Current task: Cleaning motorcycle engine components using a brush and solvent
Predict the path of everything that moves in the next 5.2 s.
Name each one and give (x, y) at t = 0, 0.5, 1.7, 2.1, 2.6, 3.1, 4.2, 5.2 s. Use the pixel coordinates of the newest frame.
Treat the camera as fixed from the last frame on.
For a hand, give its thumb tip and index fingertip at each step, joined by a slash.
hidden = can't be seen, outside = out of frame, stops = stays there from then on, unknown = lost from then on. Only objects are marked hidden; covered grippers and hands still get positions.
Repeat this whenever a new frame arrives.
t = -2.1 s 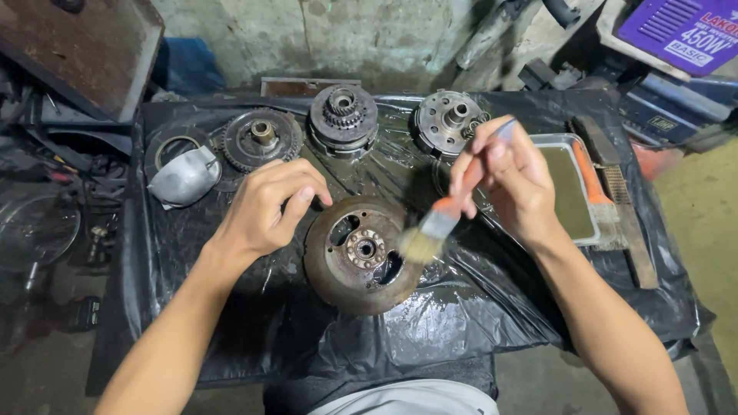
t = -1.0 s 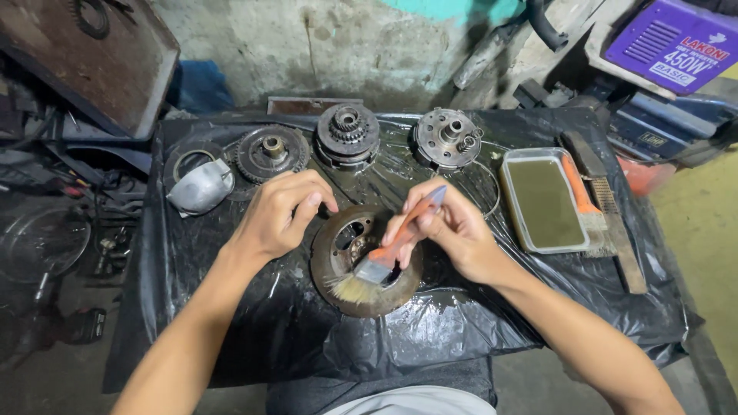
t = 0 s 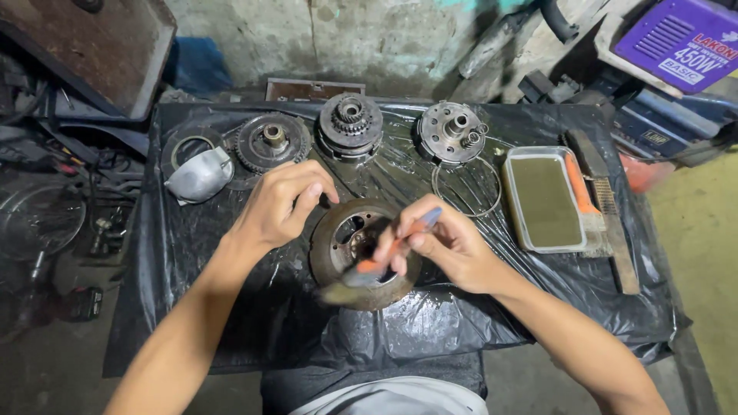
orange-handled paintbrush: (375, 264) (369, 262) (344, 214) (402, 185) (397, 197) (417, 177) (421, 177) (457, 213)
left hand: (319, 181)/(332, 203) (319, 182)/(329, 202) (295, 167)/(324, 173) (294, 167)/(324, 171) (296, 167)/(327, 173) (297, 167)/(328, 174) (303, 170)/(333, 180) (306, 172)/(334, 180)
right hand: (406, 239)/(394, 233) (376, 262)/(371, 236) (357, 208)/(354, 195) (406, 177)/(405, 164) (407, 197)/(408, 189) (432, 165)/(439, 158) (437, 168)/(444, 163) (466, 203)/(469, 193)

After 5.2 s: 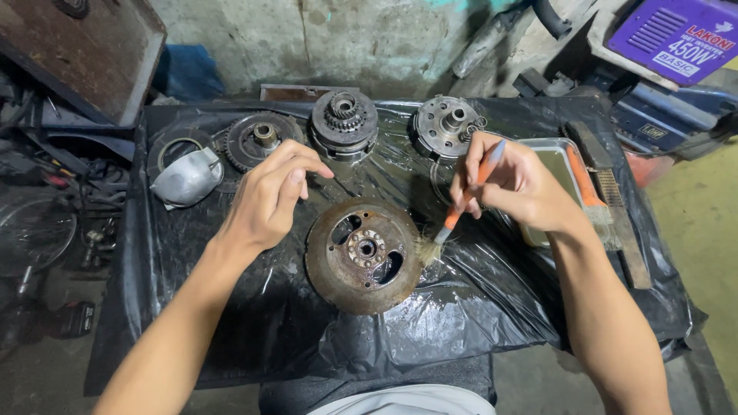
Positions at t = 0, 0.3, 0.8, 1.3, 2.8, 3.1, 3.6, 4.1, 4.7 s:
orange-handled paintbrush: (459, 207) (420, 164) (449, 185) (457, 213) (449, 195) (444, 178) (441, 178) (420, 174) (403, 189)
left hand: (297, 168)/(327, 177) (298, 168)/(328, 178) (297, 168)/(327, 179) (297, 168)/(327, 180) (302, 172)/(329, 178) (314, 177)/(322, 166) (303, 208)/(293, 128) (311, 183)/(329, 160) (302, 178)/(324, 157)
right hand: (467, 196)/(471, 185) (447, 153)/(453, 150) (468, 167)/(472, 158) (462, 194)/(463, 185) (461, 151)/(454, 146) (465, 142)/(461, 131) (461, 142)/(459, 131) (447, 161)/(447, 152) (423, 188)/(423, 181)

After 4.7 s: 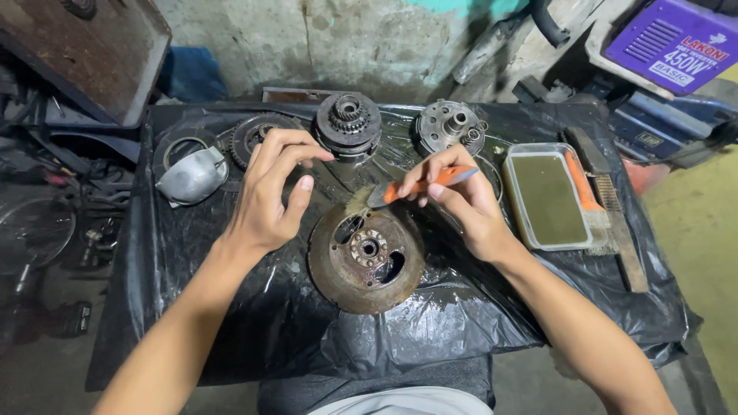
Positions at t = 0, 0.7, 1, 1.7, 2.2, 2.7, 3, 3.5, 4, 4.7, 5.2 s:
orange-handled paintbrush: (406, 189) (367, 242) (358, 251) (370, 273) (402, 271) (424, 259) (392, 277) (444, 211) (440, 213) (443, 194) (438, 193)
left hand: (308, 177)/(329, 157) (298, 188)/(328, 168) (305, 226)/(320, 145) (292, 183)/(330, 185) (293, 182)/(326, 195) (292, 181)/(325, 198) (294, 180)/(325, 197) stops
right hand: (426, 188)/(426, 182) (384, 252)/(386, 253) (374, 270)/(375, 272) (393, 277)/(396, 282) (419, 276)/(421, 273) (424, 249)/(421, 225) (389, 262)/(379, 250) (438, 185)/(428, 161) (444, 182)/(432, 160) (456, 155)/(461, 134) (444, 157)/(455, 135)

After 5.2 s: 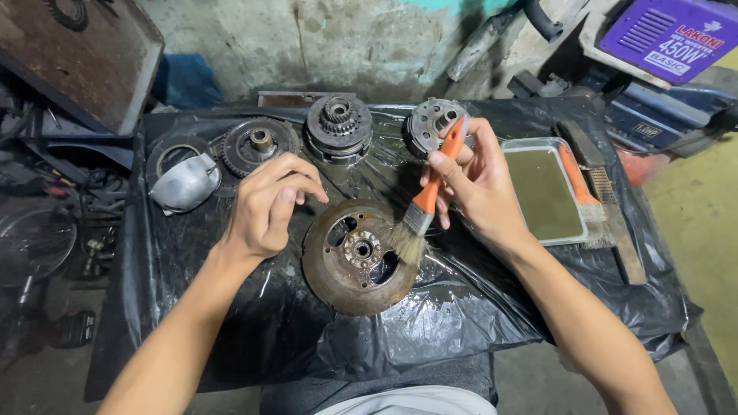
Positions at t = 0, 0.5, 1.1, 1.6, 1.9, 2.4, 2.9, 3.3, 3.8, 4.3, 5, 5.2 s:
orange-handled paintbrush: (429, 193) (432, 190) (438, 172) (434, 189) (428, 169) (382, 184) (445, 191) (439, 195) (389, 179) (346, 236) (423, 258) (439, 225)
left hand: (288, 185)/(318, 204) (289, 185)/(319, 204) (289, 186)/(319, 204) (288, 185)/(318, 204) (289, 188)/(319, 206) (277, 184)/(319, 189) stops
right hand: (434, 156)/(444, 133) (434, 152)/(448, 139) (456, 141)/(450, 130) (446, 145)/(442, 148) (455, 129)/(448, 134) (415, 159)/(404, 170) (463, 132)/(457, 143) (454, 133)/(446, 145) (424, 151)/(412, 162) (366, 242)/(356, 249) (425, 232)/(411, 238) (439, 187)/(424, 185)

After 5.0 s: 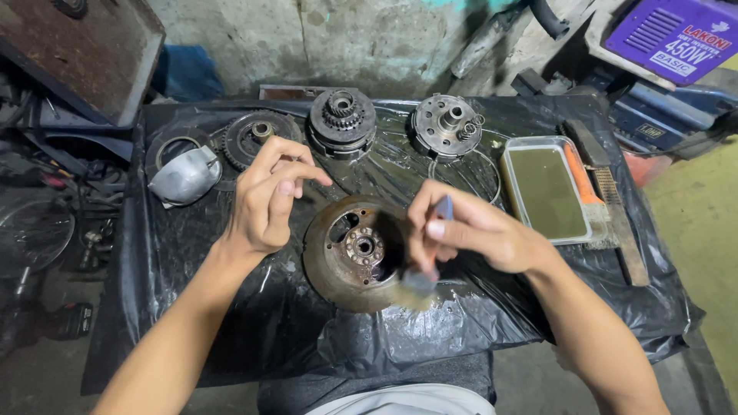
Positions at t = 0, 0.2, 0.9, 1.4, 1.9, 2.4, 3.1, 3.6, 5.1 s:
orange-handled paintbrush: (427, 256) (443, 222) (368, 206) (346, 247) (351, 266) (448, 201) (418, 198) (380, 242) (399, 191)
right hand: (430, 230)/(414, 236) (444, 184)/(428, 181) (395, 226)/(375, 228) (377, 278)/(348, 268) (389, 255)/(356, 267) (462, 156)/(442, 158) (461, 148)/(449, 148) (409, 190)/(397, 189) (436, 167)/(439, 165)

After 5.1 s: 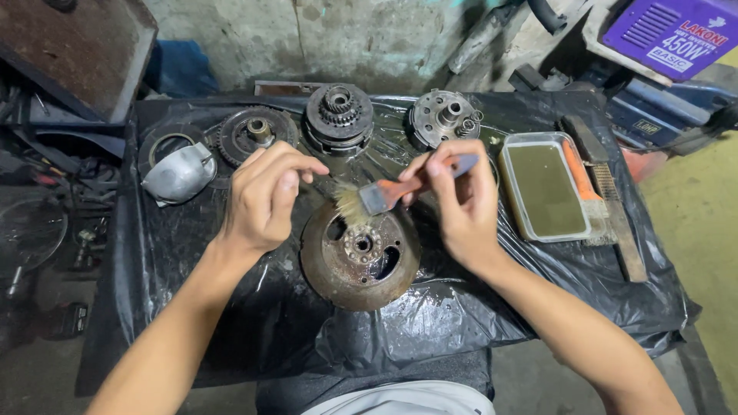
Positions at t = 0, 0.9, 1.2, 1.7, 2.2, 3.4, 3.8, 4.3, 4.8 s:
orange-handled paintbrush: (398, 188) (424, 186) (414, 197) (393, 245) (451, 198) (445, 174) (440, 176) (429, 170) (410, 179)
left hand: (290, 171)/(327, 171) (306, 167)/(317, 159) (306, 167)/(322, 158) (308, 166)/(321, 159) (310, 168)/(323, 161) (311, 173)/(327, 164) stops
right hand: (436, 163)/(438, 161) (480, 150)/(470, 144) (457, 158)/(447, 152) (426, 194)/(411, 194) (490, 143)/(474, 142) (481, 123)/(463, 128) (474, 129)/(457, 132) (475, 130)/(458, 131) (454, 154)/(440, 164)

